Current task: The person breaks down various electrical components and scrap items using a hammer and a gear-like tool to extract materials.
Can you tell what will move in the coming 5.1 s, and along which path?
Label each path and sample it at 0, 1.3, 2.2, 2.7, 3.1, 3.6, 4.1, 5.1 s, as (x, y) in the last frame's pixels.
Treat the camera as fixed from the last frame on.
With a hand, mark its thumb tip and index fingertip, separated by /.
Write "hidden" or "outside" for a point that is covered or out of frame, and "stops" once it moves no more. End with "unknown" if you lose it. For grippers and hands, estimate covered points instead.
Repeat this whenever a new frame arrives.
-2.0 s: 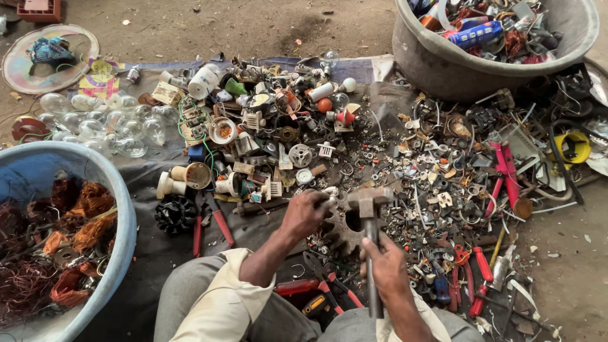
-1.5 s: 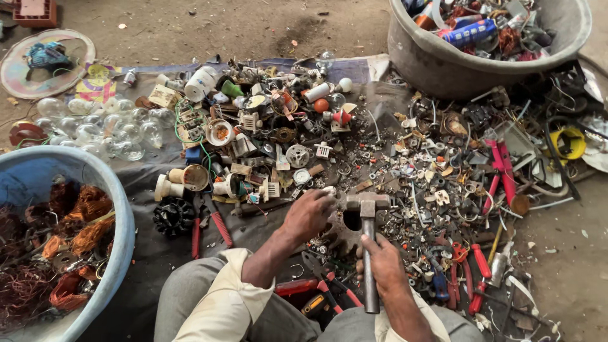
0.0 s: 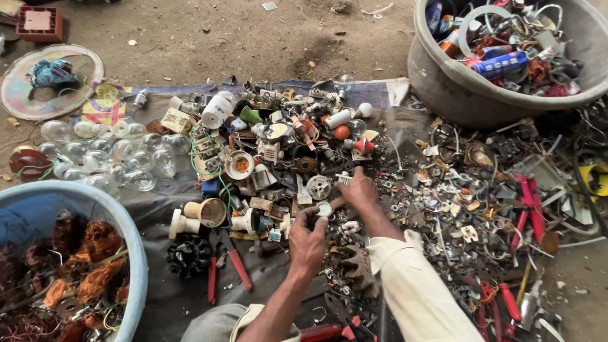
tan bulb holder: (208, 212) (208, 212) (208, 212) (238, 201) (312, 191) stops
cream slotted socket: (287, 225) (287, 225) (287, 225) (287, 225) (287, 225) (276, 211) hidden hidden
left hand: (324, 219)/(321, 212) (262, 197)/(258, 188) (152, 216)/(135, 213) (141, 222)/(126, 218) (147, 220)/(125, 214) (158, 221)/(138, 216) (203, 203)/(190, 196) (216, 202)/(206, 196)
right hand: (337, 183)/(354, 176) (324, 191)/(331, 178) (293, 197)/(295, 184) (240, 215)/(234, 199) (240, 220)/(221, 203) (266, 223)/(269, 208) (227, 148)/(219, 127) (264, 158)/(271, 140)

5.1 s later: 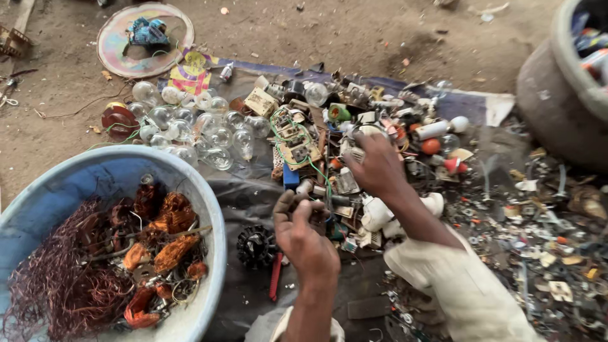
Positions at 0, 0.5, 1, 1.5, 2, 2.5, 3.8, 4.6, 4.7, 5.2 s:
steel hammer: (487, 332) (487, 332) (487, 332) (487, 332) (487, 332) (487, 332) (487, 332) (468, 321) (473, 323) outside
white cylindrical capacitor: (378, 213) (386, 224) (393, 235) hidden hidden hidden (447, 338) (437, 309) (442, 312) (445, 300)
clear light bulb: (316, 94) (323, 98) (332, 220) (366, 230) (376, 226) (374, 235) hidden (365, 257) stops
small red and white lamp fitting: (453, 165) (453, 165) (453, 165) (453, 165) (448, 160) (405, 232) hidden (385, 232) stops
left hand: (304, 204)/(292, 194) (291, 194)/(285, 187) (317, 195)/(310, 188) (363, 212)/(358, 194) (376, 216)/(368, 200) (369, 217)/(363, 201) (407, 257)/(400, 233) (425, 306)/(412, 278) (427, 311)/(418, 283) (426, 298)/(424, 275)
right hand: (348, 156)/(356, 137) (318, 116)/(319, 92) (388, 247)/(394, 220) outside (447, 164)/(448, 149) (412, 214)/(408, 206) (448, 334)/(461, 312) (449, 333)/(465, 323) (459, 329)/(451, 325) outside

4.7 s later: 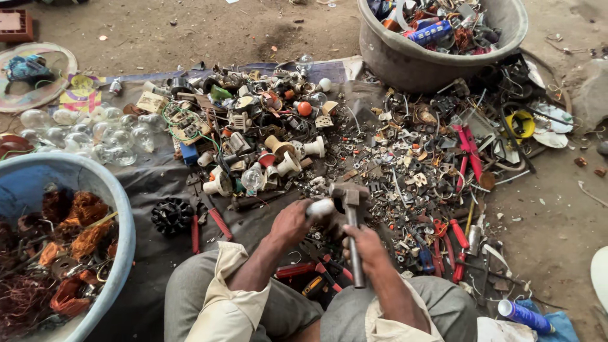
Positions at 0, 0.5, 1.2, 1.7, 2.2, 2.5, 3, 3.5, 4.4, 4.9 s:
steel hammer: (351, 217) (374, 199) (445, 242) (432, 217) (357, 204) (345, 204) (362, 201) (362, 200) (367, 206) (376, 199)
white cylindrical capacitor: (320, 207) (320, 198) (318, 196) (321, 194) (322, 197) (319, 198) (324, 193) (324, 195) (322, 196) (318, 182)
left hand: (319, 218)/(312, 203) (316, 209)/(313, 195) (314, 207)/(309, 201) (318, 204)/(314, 196) (317, 205)/(315, 199) (320, 203)/(314, 203) (313, 201)/(317, 193) (311, 203)/(318, 189) (315, 191)/(320, 205) (312, 185)/(319, 184)
right hand: (346, 227)/(344, 230) (359, 220)/(362, 220) (383, 241)/(382, 217) (392, 231)/(389, 226) (353, 224)/(362, 221) (345, 226)/(354, 227) (359, 215)/(366, 216) (361, 218)/(364, 225) (359, 224)/(367, 214) (374, 211)/(368, 224)

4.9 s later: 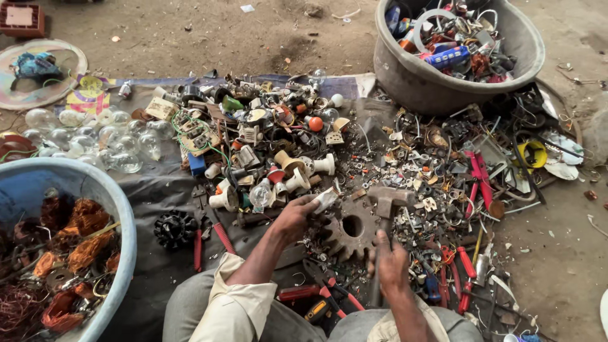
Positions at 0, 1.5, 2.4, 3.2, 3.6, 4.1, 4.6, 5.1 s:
steel hammer: (384, 220) (363, 235) stops
white cylindrical capacitor: (325, 199) (309, 180) (327, 182) (398, 166) (476, 44) stops
left hand: (318, 202)/(325, 200) (301, 188)/(299, 189) (318, 186)/(314, 182) (306, 182)/(305, 178) (289, 175)/(285, 170) (268, 163)/(263, 159) (302, 189)/(304, 175) (317, 186)/(314, 184)
right hand: (382, 234)/(375, 245) (365, 201)/(370, 202) (425, 179)/(426, 174) (400, 172)/(405, 168) (419, 166)/(419, 159) (382, 225)/(423, 201) (343, 255)/(371, 236) (348, 247)/(360, 235)

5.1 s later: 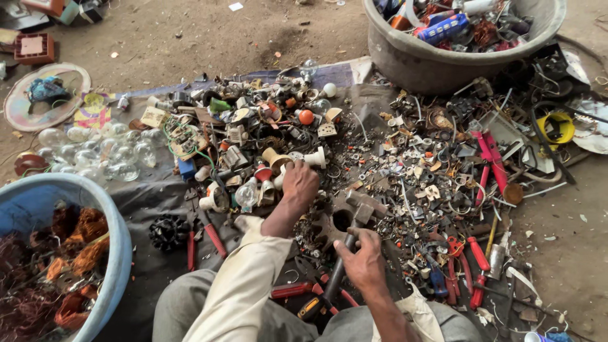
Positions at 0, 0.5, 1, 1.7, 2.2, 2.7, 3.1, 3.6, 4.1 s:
steel hammer: (354, 232) (358, 229) (360, 219) stops
old wristwatch: hidden hidden (321, 234) (316, 226) (317, 223) (325, 227) (325, 234) (304, 226) (315, 229)
left hand: (309, 180)/(307, 179) (276, 162)/(275, 164) (296, 225)/(296, 227) (305, 226)/(309, 218) (308, 232)/(313, 217) (320, 245)/(324, 237) (315, 233)/(329, 227) (297, 213)/(295, 215) (299, 240)/(300, 216)
right hand: (336, 243)/(350, 230) (337, 238)/(352, 228) (320, 242)/(318, 230) (313, 239)/(320, 215) (327, 226)/(317, 219) (338, 222)/(326, 222) (340, 222)/(322, 238) (308, 240)/(315, 217) (327, 229)/(320, 224)

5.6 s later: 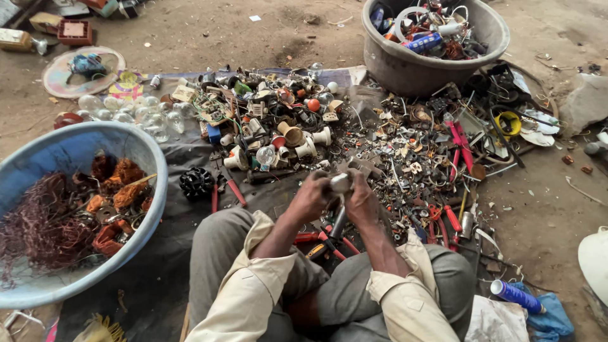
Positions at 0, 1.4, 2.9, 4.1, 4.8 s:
steel hammer: (344, 209) (366, 169) (344, 177) (361, 190) (345, 182)
old wristwatch: (340, 182) (322, 174) (321, 171) (336, 171) (342, 188)
left hand: (333, 194)/(334, 183) (309, 180)/(313, 175) (313, 179)/(317, 178) (326, 176)/(329, 175) (331, 182)/(334, 186)
right hand: (346, 179)/(350, 174) (357, 195)/(368, 181) (344, 201)/(354, 191) (353, 203)/(363, 206) (339, 197)/(341, 178)

